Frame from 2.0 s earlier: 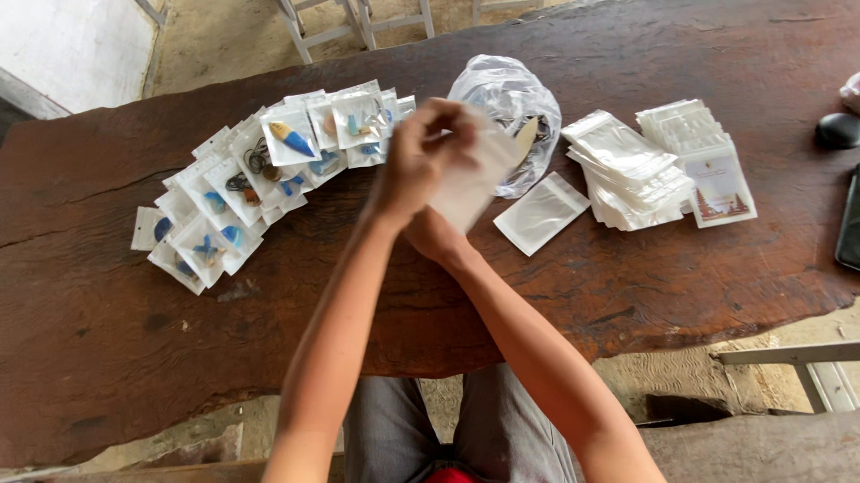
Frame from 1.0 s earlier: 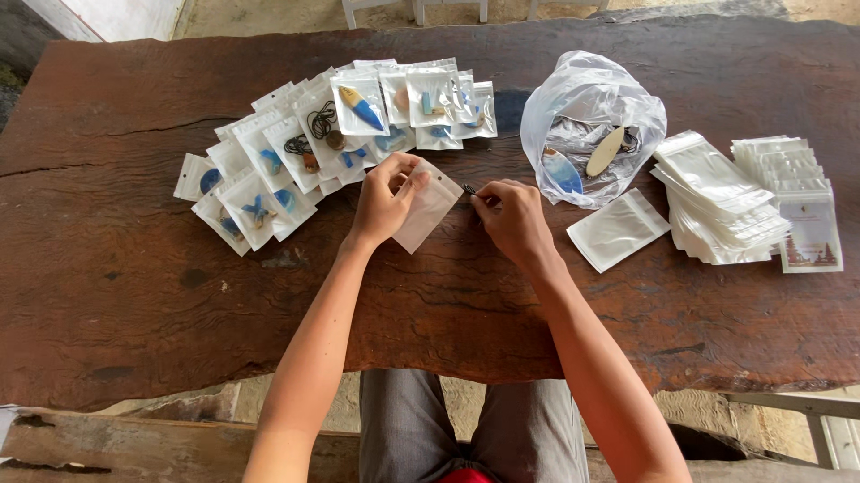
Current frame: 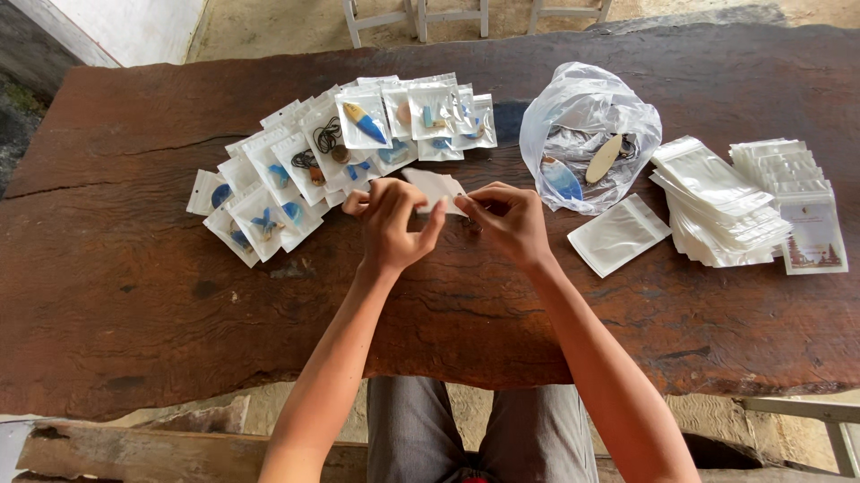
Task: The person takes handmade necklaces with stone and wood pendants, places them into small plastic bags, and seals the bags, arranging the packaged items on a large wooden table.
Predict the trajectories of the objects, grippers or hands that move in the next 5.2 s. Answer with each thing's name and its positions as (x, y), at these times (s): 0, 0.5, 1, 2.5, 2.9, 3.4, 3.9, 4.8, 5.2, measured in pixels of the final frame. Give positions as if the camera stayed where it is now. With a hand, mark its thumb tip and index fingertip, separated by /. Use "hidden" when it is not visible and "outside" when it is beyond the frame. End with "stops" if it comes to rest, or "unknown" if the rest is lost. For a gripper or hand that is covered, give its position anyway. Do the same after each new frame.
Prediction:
small clear zip pouch: (435, 192) (440, 186) (450, 183) (444, 190) (446, 198) (445, 209) (443, 212) (402, 194) (402, 194)
left hand: (443, 204)/(425, 210) (452, 197)/(445, 212) (455, 202)/(443, 214) (445, 209)/(434, 227) (468, 226)/(453, 171) (467, 225)/(455, 180) (463, 223)/(453, 183) (424, 206)/(402, 168) (425, 208)/(401, 168)
right hand: (462, 203)/(460, 202) (455, 213)/(452, 212) (452, 219)/(454, 216) (470, 203)/(466, 209) (475, 195)/(452, 203) (465, 199)/(445, 214) (465, 208)/(443, 217) (491, 210)/(448, 213) (497, 210)/(462, 205)

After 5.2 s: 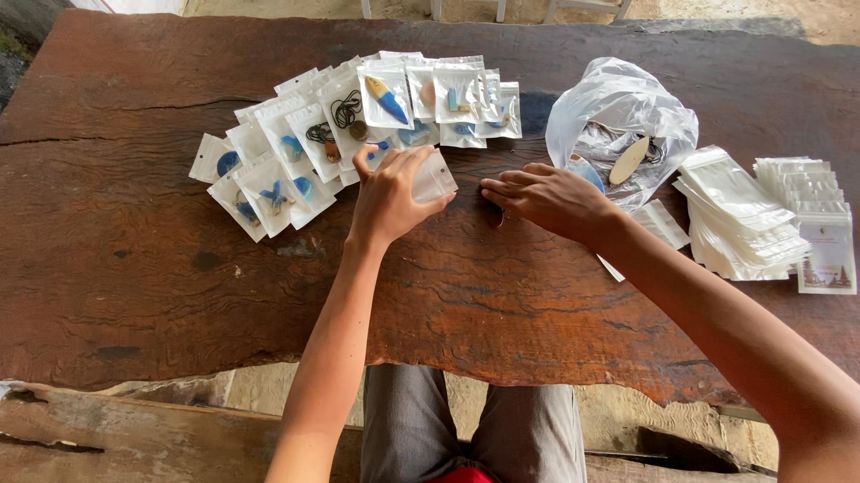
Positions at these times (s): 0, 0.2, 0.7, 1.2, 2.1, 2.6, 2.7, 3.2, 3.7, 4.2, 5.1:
small clear zip pouch: (430, 178) (430, 179) (432, 180) (439, 185) (468, 203) (472, 210) (472, 211) (474, 212) (478, 215) stops
red pendant necklace with black cord: (500, 212) (503, 207) (503, 212) (503, 204) (492, 201) (481, 209) (477, 212) (477, 218) stops
left hand: (452, 195)/(431, 150) (453, 196)/(432, 150) (456, 198)/(433, 152) (461, 205)/(443, 157) (495, 229)/(483, 178) (490, 233)/(488, 185) (490, 234)/(488, 186) (492, 235)/(490, 189) (495, 240)/(495, 192) stops
right hand: (524, 203)/(488, 195) (535, 203)/(499, 194) (530, 202)/(526, 212) (533, 199)/(517, 198) (516, 197)/(502, 195) (510, 213)/(496, 212) (500, 213)/(488, 213) (498, 219)/(487, 222) (505, 223)/(493, 210) (498, 220)/(495, 208) (493, 217)/(501, 200)

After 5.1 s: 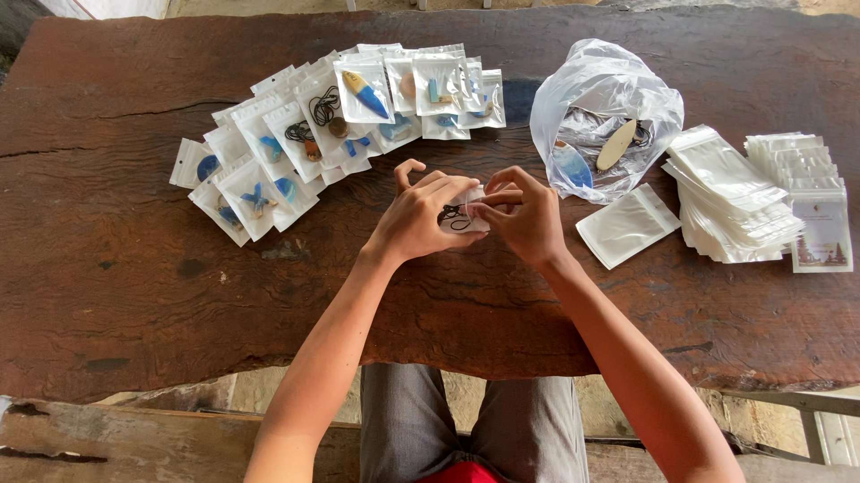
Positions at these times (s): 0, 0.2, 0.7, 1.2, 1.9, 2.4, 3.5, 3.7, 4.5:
small clear zip pouch: (461, 212) (461, 212) (459, 205) (457, 198) (473, 211) (474, 218) stops
red pendant necklace with black cord: (454, 216) (454, 216) (453, 211) (452, 205) (476, 210) (476, 219) stops
left hand: (483, 235)/(478, 187) (482, 234)/(478, 185) (481, 228)/(472, 180) (488, 221)/(468, 167) (484, 231)/(476, 211) (484, 220)/(478, 217) (483, 191)/(482, 193) stops
right hand: (473, 212)/(480, 194) (475, 213)/(485, 193) (479, 202)/(480, 188) (468, 206)/(485, 167) (498, 196)/(506, 154) (493, 199)/(500, 157) (496, 198)/(507, 150) (497, 197)/(499, 155) (496, 200)/(506, 147)

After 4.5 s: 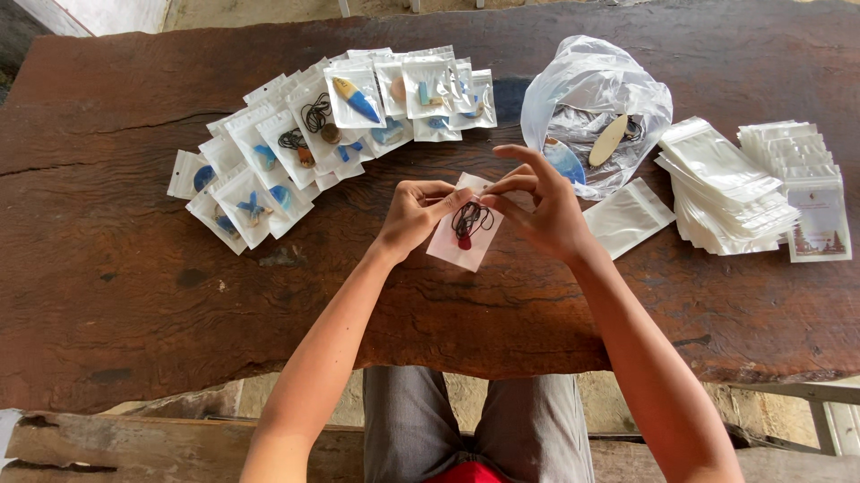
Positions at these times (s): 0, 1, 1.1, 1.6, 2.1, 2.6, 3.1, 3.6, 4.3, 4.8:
small clear zip pouch: (468, 223) (468, 219) (470, 218) (468, 213) (452, 188) (453, 132) (264, 152) (270, 160) stops
red pendant necklace with black cord: (469, 223) (468, 221) (469, 221) (467, 216) (454, 191) (450, 136) (262, 154) (269, 163) stops
left hand: (471, 193)/(470, 199) (469, 191)/(467, 194) (472, 188)/(469, 191) (465, 184)/(463, 189) (431, 168)/(430, 168) (367, 154)/(413, 161) (411, 181)/(424, 182) (433, 189)/(428, 192) (451, 183)/(446, 198) (452, 180)/(449, 191)
right hand: (484, 201)/(492, 148) (483, 199)/(489, 206) (485, 198)/(492, 211) (488, 196)/(500, 210) (454, 211)/(461, 211) (439, 171)/(443, 166) (253, 168)/(241, 154) (251, 210)/(248, 193) (539, 147)/(528, 131) (547, 150)/(558, 124)

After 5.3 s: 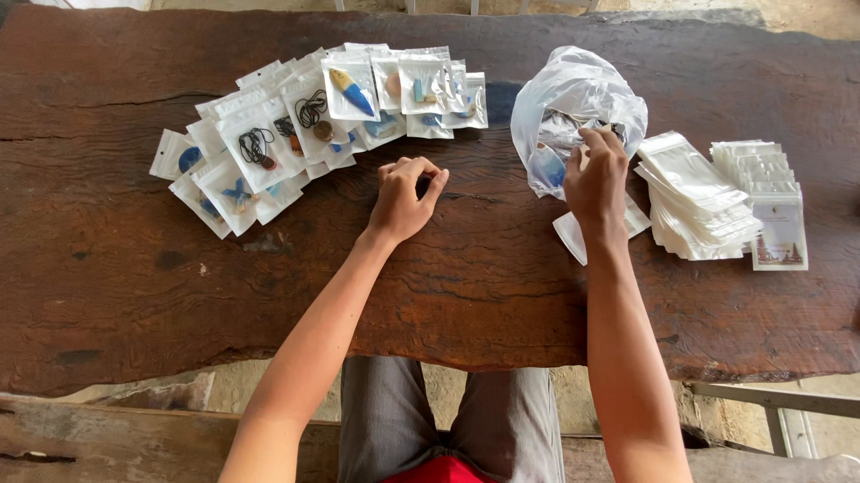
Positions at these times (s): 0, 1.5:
left hand: (447, 173)/(441, 180) (557, 124)/(549, 132)
right hand: (577, 150)/(579, 131) (586, 153)/(580, 167)

